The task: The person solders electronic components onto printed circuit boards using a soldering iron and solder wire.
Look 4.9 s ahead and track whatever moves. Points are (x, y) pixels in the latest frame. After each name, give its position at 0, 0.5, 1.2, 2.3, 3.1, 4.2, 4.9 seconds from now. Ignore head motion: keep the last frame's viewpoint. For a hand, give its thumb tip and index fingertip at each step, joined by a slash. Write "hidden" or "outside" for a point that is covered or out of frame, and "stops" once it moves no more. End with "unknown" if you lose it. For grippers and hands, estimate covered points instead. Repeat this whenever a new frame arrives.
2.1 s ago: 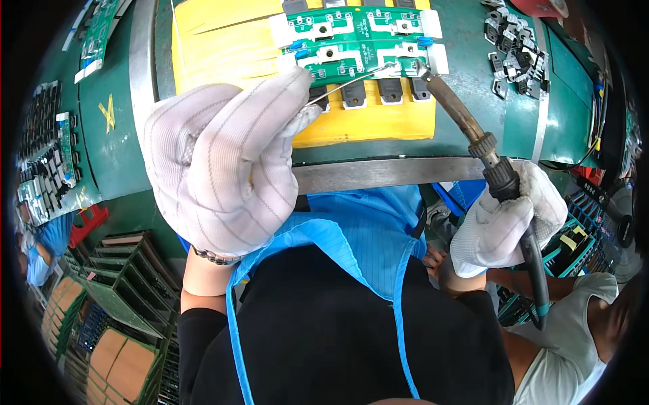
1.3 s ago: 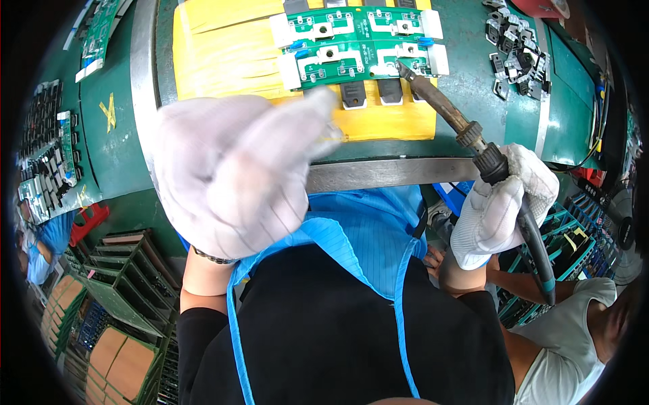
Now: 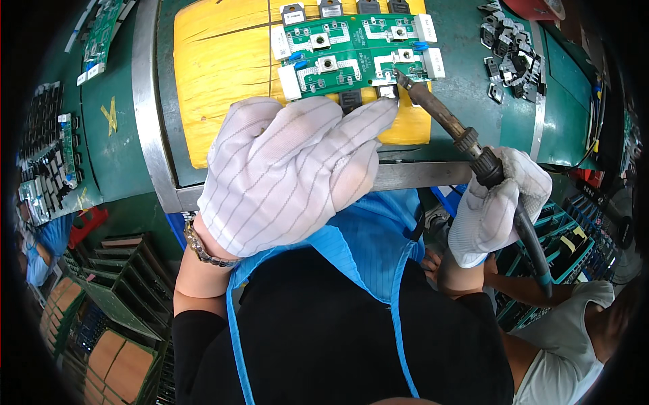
soldering iron: (479, 157) (503, 169) (482, 162) (490, 160) (474, 153) (492, 158) (465, 153)
solder wire: (271, 56) (273, 55) (342, 87) (330, 89) (345, 88) (247, 134) (321, 99)
left hand: (345, 153)/(365, 136) (349, 157)/(367, 140) (286, 111)/(301, 88) (280, 105)/(296, 80) (284, 107)/(299, 87) (199, 129)/(191, 102) (264, 120)/(271, 93)
right hand: (486, 177)/(502, 159) (537, 200)/(515, 172) (491, 170)/(491, 160) (503, 172)/(509, 161) (494, 170)/(490, 148) (504, 180)/(510, 164) (489, 179)/(490, 154)

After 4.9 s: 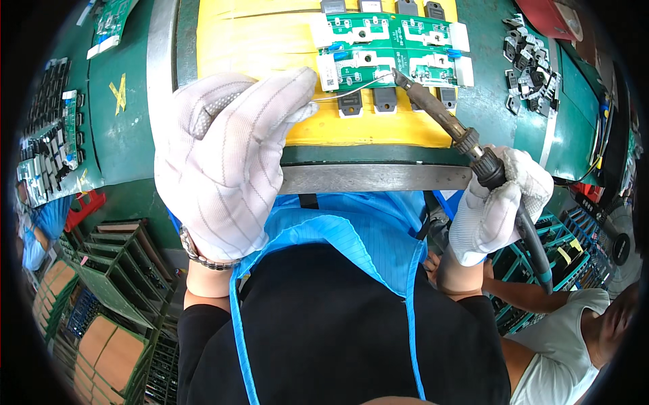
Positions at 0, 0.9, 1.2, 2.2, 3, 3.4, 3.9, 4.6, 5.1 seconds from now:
soldering iron: (480, 159) (473, 157) (473, 157) (491, 149) (468, 156) (468, 155) (456, 154) (465, 162) (448, 158)
solder wire: (350, 93) (346, 94) (351, 96) (336, 97) (339, 96) (313, 88) (327, 105) (324, 111) (287, 79)
left hand: (288, 108)/(299, 81) (281, 109)/(304, 77) (286, 116)/(315, 82) (270, 109)/(283, 86) (283, 107)/(296, 86) (261, 107)/(263, 86) (274, 126)/(285, 106) (278, 136)/(286, 120) (314, 151)/(328, 146)
right hand: (502, 185)/(502, 162) (492, 187)/(498, 161) (486, 183)/(491, 165) (525, 177)/(509, 147) (476, 185)/(492, 157) (483, 187)/(496, 165) (470, 189)/(484, 162) (485, 202)/(473, 160) (461, 190)/(475, 156)

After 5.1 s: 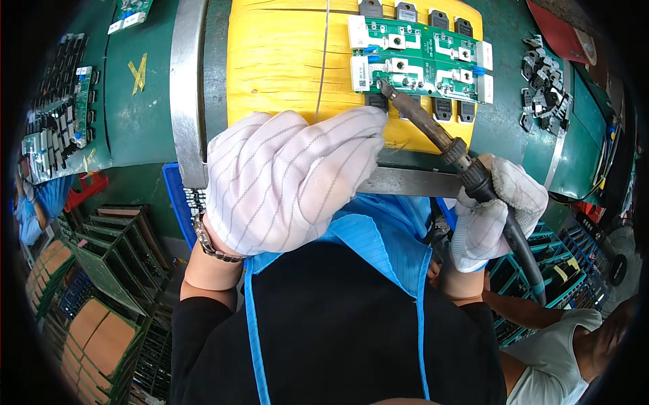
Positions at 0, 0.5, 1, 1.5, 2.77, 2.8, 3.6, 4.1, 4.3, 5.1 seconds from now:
soldering iron: (467, 169) (478, 175) (463, 173) (482, 177) (475, 163) (476, 162) (597, 144) (502, 111) (500, 90) (517, 123)
solder wire: (322, 76) (379, 134) (360, 103) (358, 112) (361, 101) (364, 100) outside outside outside outside
yellow taped pad: (354, 73) (354, 73) (354, 73) (354, 73) (354, 73) (354, 73) (392, 55) (362, 53) (365, 47) (412, 101)
green circuit board with transistors: (424, 59) (424, 59) (424, 59) (424, 59) (424, 59) (424, 59) (424, 55) (416, 43) (416, 25) (432, 48)
left hand: (341, 150)/(357, 146) (326, 148)/(342, 139) (310, 124)/(335, 101) (304, 129)/(330, 114) (313, 121)/(344, 111) (314, 119)/(347, 109) (345, 122)/outside (312, 5)/outside outside (317, 116)/(282, 102)
right hand: (478, 200)/(491, 169) (488, 221)/(485, 174) (462, 220)/(477, 169) (496, 231)/(497, 180) (487, 203)/(488, 158) (489, 201)/(489, 157) (585, 136)/(602, 128) (449, 134)/(480, 111) (468, 108)/(484, 76) (481, 133)/(509, 119)

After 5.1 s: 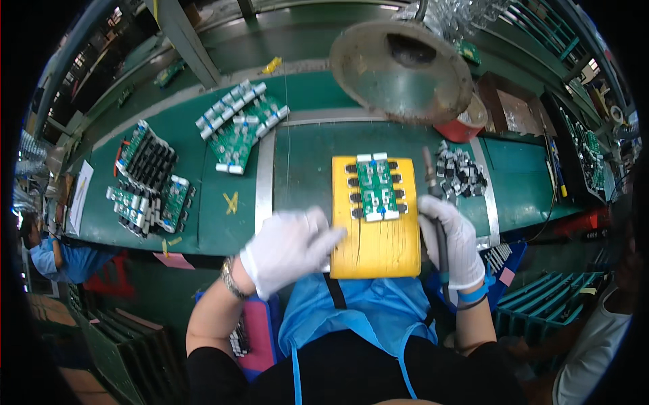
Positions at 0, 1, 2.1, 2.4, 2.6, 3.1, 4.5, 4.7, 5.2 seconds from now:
soldering iron: (436, 202) (442, 173) (403, 187) (395, 188) (393, 190) (423, 220) (382, 193) (400, 204) (413, 237)
solder wire: (289, 152) (291, 191) (301, 208) (302, 213) (286, 208) (354, 207) (320, 243) (323, 244) (331, 246)
yellow taped pad: (375, 216) (367, 200) stops
green circuit board with transistors: (377, 187) (348, 192) (358, 197) stops
left hand: (333, 232)/(316, 227) (292, 249)/(304, 240) (293, 221)/(301, 202) (292, 218)/(293, 207) (279, 211)/(279, 202) (344, 253)/(356, 239) (300, 269)/(293, 262) (307, 280)/(311, 270) (316, 286)/(322, 274)
right hand: (423, 220)/(425, 202) (436, 190)/(430, 170) (369, 224)/(386, 188) (367, 218)/(379, 191) (360, 232)/(373, 190) (367, 277)/(400, 252) (347, 231)/(358, 198) (373, 248)/(388, 207) (435, 238)/(433, 218)

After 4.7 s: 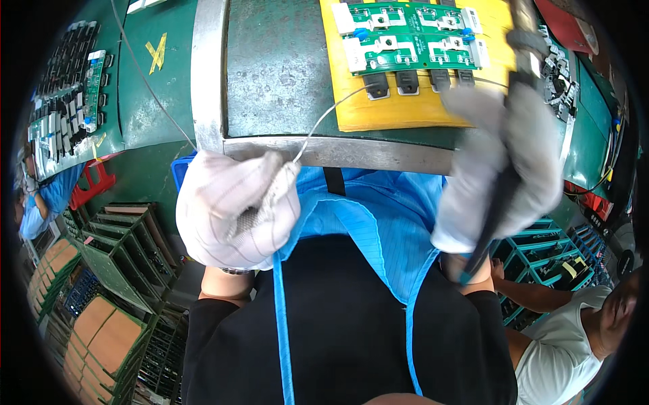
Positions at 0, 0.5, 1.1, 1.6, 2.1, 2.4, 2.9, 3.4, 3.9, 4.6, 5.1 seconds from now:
soldering iron: (521, 96) (482, 141) (471, 134) (486, 140) (474, 137) (494, 142) (480, 136) (518, 149) (492, 136) (495, 138) (515, 143)
solder wire: (324, 114) (338, 116) (349, 110) (357, 111) (364, 100) (356, 112) (364, 92) (333, 90) (378, 87) (390, 83) (390, 77)
left hand: (290, 177)/(297, 169) (305, 186)/(316, 172) (321, 171)/(324, 163) (327, 167)/(330, 153) (347, 147)/(350, 129) (323, 150)/(332, 142) (325, 126)/(339, 106) (301, 117)/(291, 85) (339, 107)/(353, 86) (348, 105)/(369, 78) (331, 99)/(362, 68)
right hand: (435, 154)/(491, 87) (520, 166)/(518, 127) (495, 165)/(501, 129) (515, 174)/(521, 145) (498, 172)/(491, 134) (527, 173)/(519, 145) (502, 158)/(510, 135) (556, 187)/(545, 153) (520, 160)/(527, 136) (524, 164)/(524, 139) (558, 171)/(549, 138)

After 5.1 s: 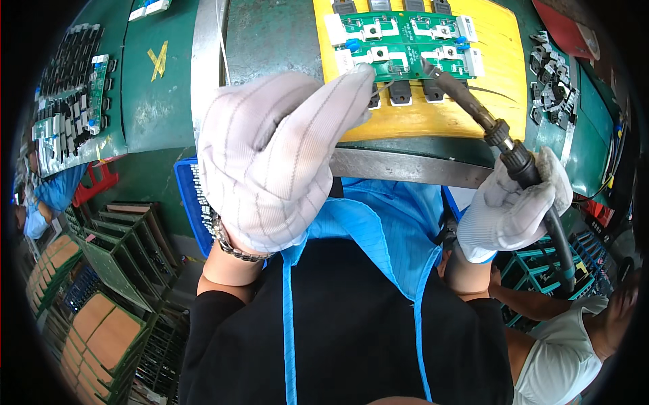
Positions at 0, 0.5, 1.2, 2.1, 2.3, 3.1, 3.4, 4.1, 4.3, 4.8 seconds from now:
soldering iron: (511, 153) (495, 145) (492, 142) (507, 145) (507, 146) (516, 147) (511, 147) (522, 152) (512, 146) (512, 146)
solder wire: (382, 89) (393, 79) (324, 65) (394, 81) (401, 78) (395, 77) (405, 79) (396, 58) (411, 74) (418, 70)
left hand: (325, 111)/(353, 80) (350, 94)/(372, 72) (253, 75)/(257, 39) (338, 87)/(358, 59) (340, 83)/(365, 55) (340, 80)/(352, 58) (348, 84)/(372, 62) (342, 72)/(368, 52) (349, 77)/(375, 56) (365, 70)/(394, 53)
right hand: (555, 182)/(547, 148) (522, 165)/(525, 144) (518, 164)/(526, 142) (544, 170)/(536, 140) (550, 172)/(535, 139) (547, 164)/(537, 138) (555, 172)/(539, 139) (547, 173)/(545, 151) (540, 171)/(526, 148) (551, 171)/(536, 139)

